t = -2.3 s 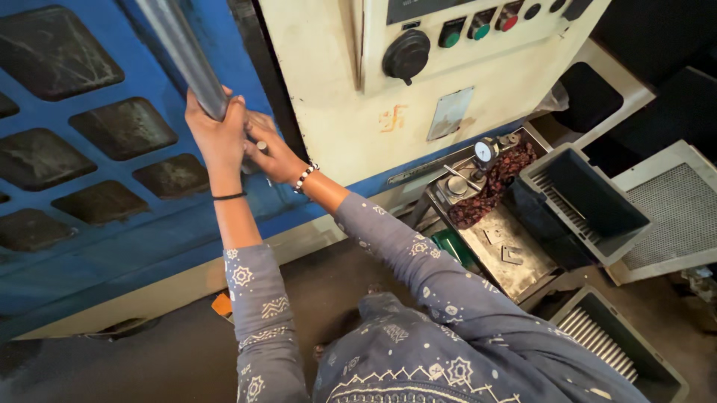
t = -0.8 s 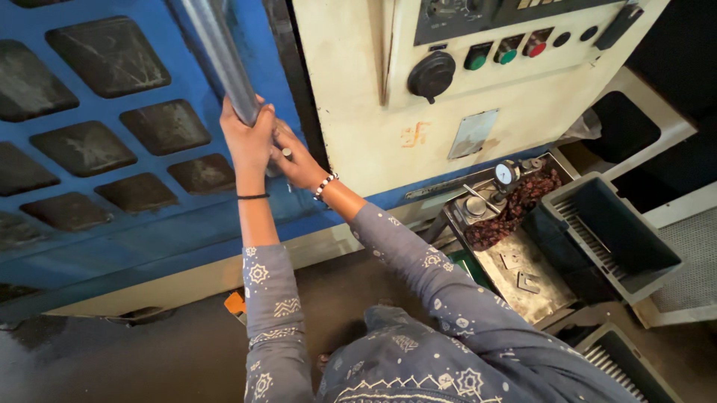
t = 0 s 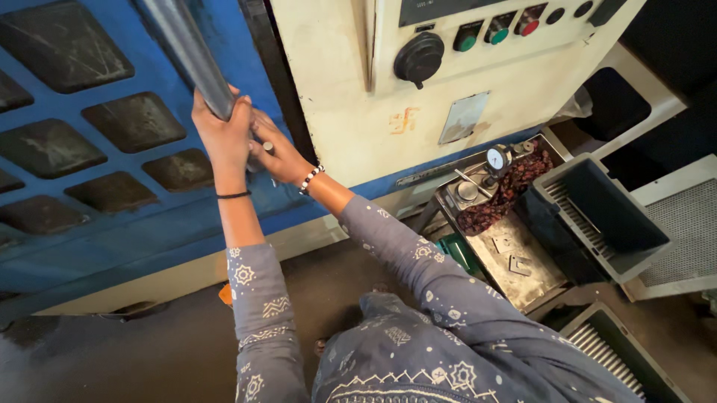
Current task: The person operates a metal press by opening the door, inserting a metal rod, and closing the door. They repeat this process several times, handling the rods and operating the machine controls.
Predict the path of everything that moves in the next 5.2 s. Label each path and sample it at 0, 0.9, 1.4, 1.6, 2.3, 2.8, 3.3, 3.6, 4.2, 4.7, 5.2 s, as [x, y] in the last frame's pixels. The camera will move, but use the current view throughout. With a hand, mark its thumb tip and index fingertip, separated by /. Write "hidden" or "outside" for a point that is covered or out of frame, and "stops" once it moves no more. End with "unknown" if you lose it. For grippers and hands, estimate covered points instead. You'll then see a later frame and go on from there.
blue sliding machine door: [134, 140] [135, 143] [135, 141] [136, 142] [140, 143] [134, 137] [125, 147] [125, 164] [50, 183] [2, 188] outside
steel rod: [270, 154] [270, 154] [269, 154] [269, 155] [267, 160] [267, 159] [267, 158] [258, 160] [209, 185] [162, 206] [157, 198]
left hand: [244, 97]/[230, 90] [245, 98]/[231, 91] [244, 98]/[229, 91] [242, 98]/[228, 90] [241, 102]/[226, 95] [242, 108]/[225, 100] [233, 104]/[208, 96] [218, 103]/[202, 101] [153, 128]/[132, 137] [108, 155]/[86, 161] [83, 172]/[53, 174]
right hand: [238, 142]/[229, 102] [239, 142]/[231, 102] [238, 141]/[231, 101] [237, 142]/[230, 101] [237, 148]/[231, 108] [242, 155]/[234, 116] [245, 158]/[230, 121] [232, 159]/[215, 127] [185, 184]/[164, 146] [136, 207]/[120, 168] [130, 201]/[113, 187]

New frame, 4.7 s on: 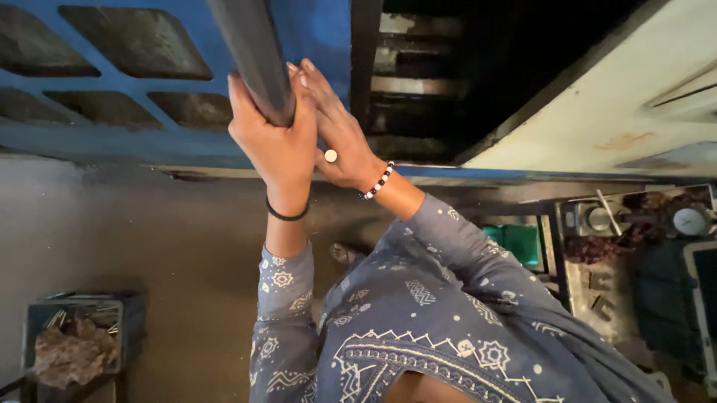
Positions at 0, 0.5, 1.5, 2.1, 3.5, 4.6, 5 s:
blue sliding machine door: [168, 78] [129, 42] outside outside [119, 10] outside outside
steel rod: [330, 156] [332, 148] [388, 157] [378, 151] [359, 78] outside outside
left hand: [301, 74]/[271, 72] [262, 84]/[227, 76] [257, 105]/[243, 108] [215, 104]/[197, 102] [189, 104]/[172, 109] [153, 99]/[127, 126] [135, 112]/[112, 136]
right hand: [303, 147]/[295, 86] [305, 142]/[279, 108] [409, 115]/[401, 122] [393, 114]/[383, 123] [368, 28]/[347, 37] outside outside

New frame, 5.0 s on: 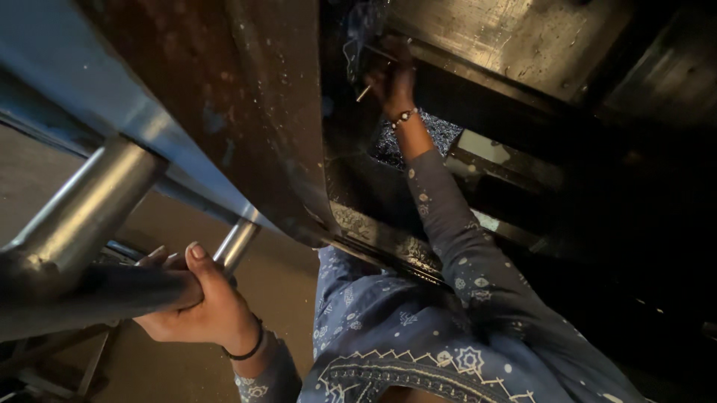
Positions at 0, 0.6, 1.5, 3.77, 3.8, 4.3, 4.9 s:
blue sliding machine door: [140, 118] [147, 120] [160, 153] hidden hidden [375, 328] outside
steel rod: [371, 86] [374, 102] [393, 107] hidden hidden hidden hidden
steel rod: [381, 53] [383, 51] hidden hidden hidden outside outside
right hand: [400, 28]/[380, 33] [359, 90]/[398, 77] [359, 102]/[400, 57] unknown

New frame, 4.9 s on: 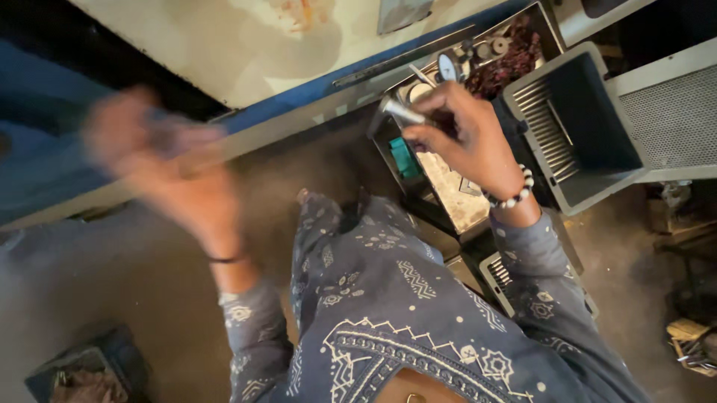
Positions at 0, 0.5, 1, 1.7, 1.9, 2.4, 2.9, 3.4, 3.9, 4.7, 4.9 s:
steel rod: [412, 116] [344, 125] [309, 131] [358, 136] [421, 121] [432, 100] [434, 93] [433, 90] [450, 143] [475, 224] [467, 230]
left hand: [213, 130]/[131, 119] [327, 136]/[316, 112] [293, 145]/[282, 116] [312, 134]/[306, 128] [296, 145]/[294, 141] [296, 159]/[294, 152] [296, 159]/[296, 152] [301, 156]/[299, 149] [300, 162]/[300, 155] [448, 194]/[481, 188] [441, 197]/[468, 196]
right hand: [408, 133]/[422, 110] [363, 142]/[361, 116] [350, 129]/[345, 107] [363, 139]/[359, 124] [412, 120]/[416, 115] [417, 100]/[426, 89] [422, 93]/[427, 85] [422, 88]/[425, 80] unknown

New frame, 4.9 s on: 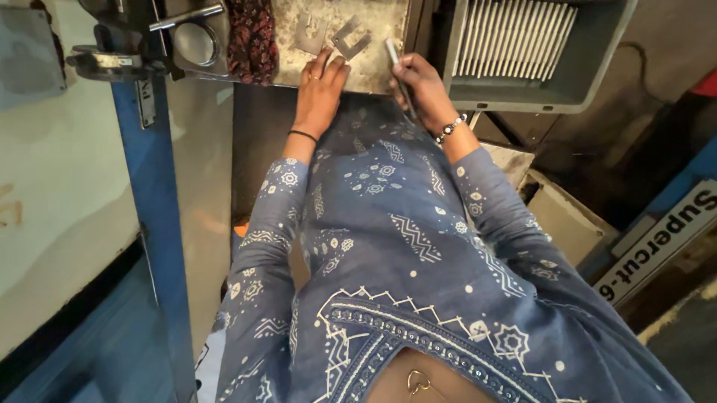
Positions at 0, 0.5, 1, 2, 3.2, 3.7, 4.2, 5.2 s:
steel rod: [400, 78] [382, 52] [373, 55] [383, 168] [406, 56] [384, 64] [380, 103] [547, 35]
U-shaped metal snap gauge: [351, 40] [341, 85] [358, 69] [391, 167] [354, 37] stops
U-shaped metal snap gauge: [310, 34] [310, 34] [310, 34] [310, 34] [314, 30] [354, 79] [383, 102] [311, 47]
left hand: [344, 75]/[363, 42] [346, 85]/[353, 68] [362, 75]/[357, 57] [411, 187]/[382, 198] [323, 21]/outside [342, 47]/[359, 35] [357, 71]/[389, 77] [322, 3]/outside
right hand: [393, 59]/[391, 63] [387, 49]/[370, 55] [384, 53]/[377, 82] [420, 171]/[412, 144] [417, 73]/[415, 56] [393, 74]/[397, 58] [397, 106]/[391, 109] [549, 8]/[540, 31]

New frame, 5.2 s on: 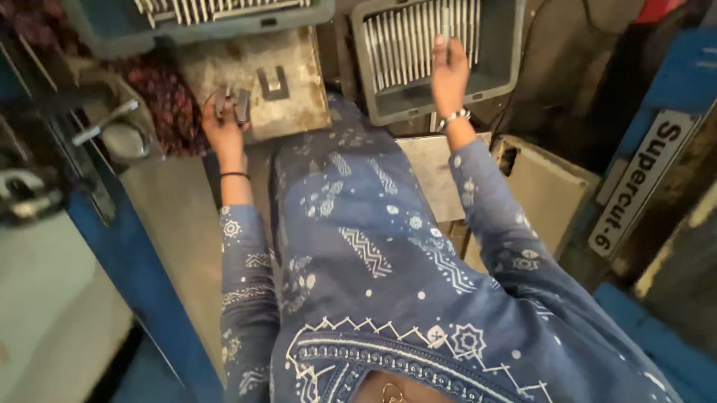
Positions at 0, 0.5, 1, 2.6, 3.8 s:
U-shaped metal snap gauge: [235, 106] [220, 98] [220, 98] [220, 98] hidden
left hand: [227, 72]/[213, 56] [230, 127]/[203, 104] [262, 226]/[261, 216] [492, 83]/[518, 31] [403, 383]/[405, 384]

